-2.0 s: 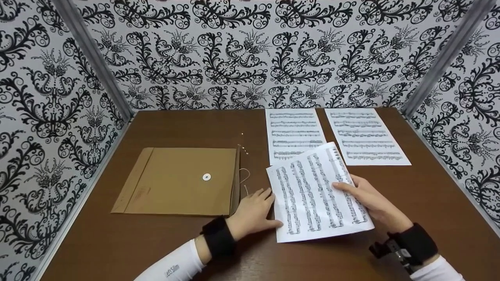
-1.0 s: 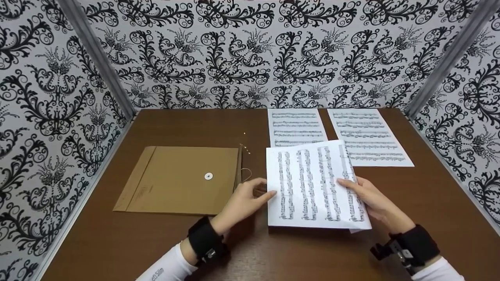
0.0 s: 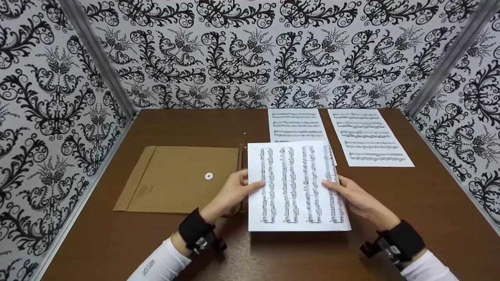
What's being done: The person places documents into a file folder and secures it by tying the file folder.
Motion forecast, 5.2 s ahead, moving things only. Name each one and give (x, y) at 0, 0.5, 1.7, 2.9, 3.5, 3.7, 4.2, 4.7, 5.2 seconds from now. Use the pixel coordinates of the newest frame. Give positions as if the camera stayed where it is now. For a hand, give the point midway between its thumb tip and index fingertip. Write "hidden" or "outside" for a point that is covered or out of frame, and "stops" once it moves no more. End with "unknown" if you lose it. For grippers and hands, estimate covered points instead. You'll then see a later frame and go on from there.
sheet of music: (296, 186) (287, 185) (281, 187) (284, 173) (289, 172) stops
left hand: (266, 182) (253, 181) (239, 180) (233, 178) (241, 178) (241, 177) (242, 178) (241, 173) (235, 172)
right hand: (322, 184) (329, 180) (317, 188) (313, 174) (318, 172) stops

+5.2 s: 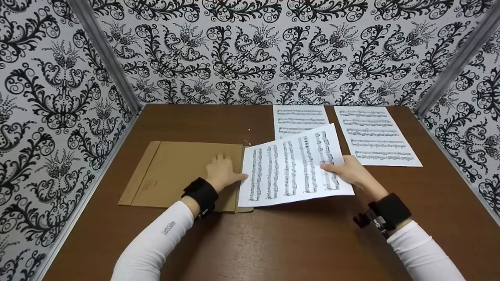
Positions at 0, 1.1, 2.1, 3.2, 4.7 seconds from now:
sheet of music: (295, 167) (289, 169) (288, 169) (283, 167) (267, 170)
right hand: (323, 167) (318, 168) (319, 170) (317, 169) (298, 170)

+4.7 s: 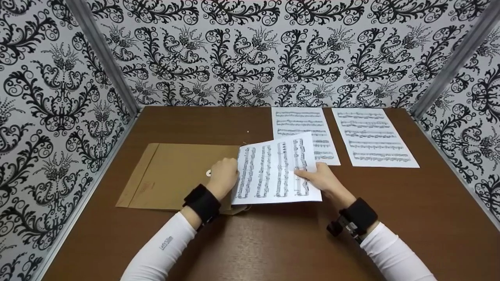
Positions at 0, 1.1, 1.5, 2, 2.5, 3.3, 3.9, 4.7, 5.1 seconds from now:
sheet of music: (266, 172) (253, 173) (248, 174) stops
right hand: (297, 171) (281, 172) (275, 171) (268, 171) (261, 170) (252, 172) (250, 172) (247, 171) (253, 167)

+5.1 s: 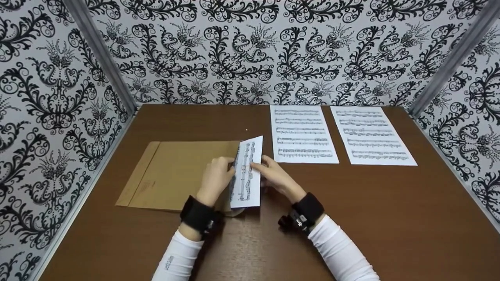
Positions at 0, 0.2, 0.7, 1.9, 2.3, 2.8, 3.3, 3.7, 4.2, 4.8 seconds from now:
sheet of music: (245, 173) (244, 172) (242, 172) (243, 174) (240, 175) (237, 175) (234, 178) hidden hidden hidden
right hand: (252, 165) (255, 164) (250, 169) (249, 174) (244, 177) (239, 178) (232, 175) stops

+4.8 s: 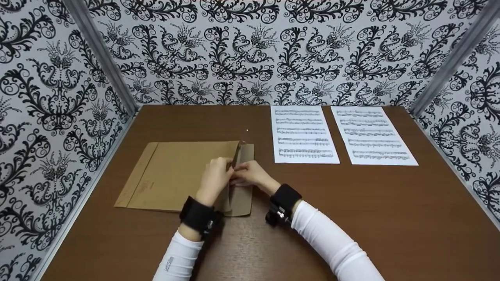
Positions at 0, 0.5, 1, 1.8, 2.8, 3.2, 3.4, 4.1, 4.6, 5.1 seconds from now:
sheet of music: (303, 133) (303, 133) (303, 133) (303, 133) (303, 133) (303, 133) (303, 133) (302, 135) (303, 140) (304, 147)
left hand: (234, 166) (236, 170) (237, 178) (256, 174) (282, 182) (284, 176) (285, 173) unknown
right hand: (233, 176) (245, 173) (256, 171) (293, 162) (327, 157) (327, 157) (326, 158) (326, 161) (328, 169) (330, 178)

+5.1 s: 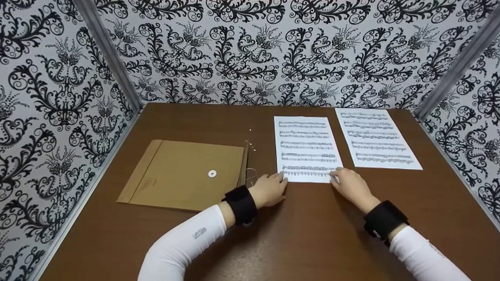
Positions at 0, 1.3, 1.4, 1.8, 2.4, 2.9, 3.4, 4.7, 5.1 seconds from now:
sheet of music: (307, 148) (311, 167) (311, 168) (311, 173) (313, 177) stops
left hand: (288, 190) (292, 220) (292, 221) (293, 228) (294, 232) (289, 221) (289, 208) unknown
right hand: (332, 180) (339, 205) (339, 207) (340, 213) (342, 220) (344, 205) (344, 190) (350, 181) (347, 182)

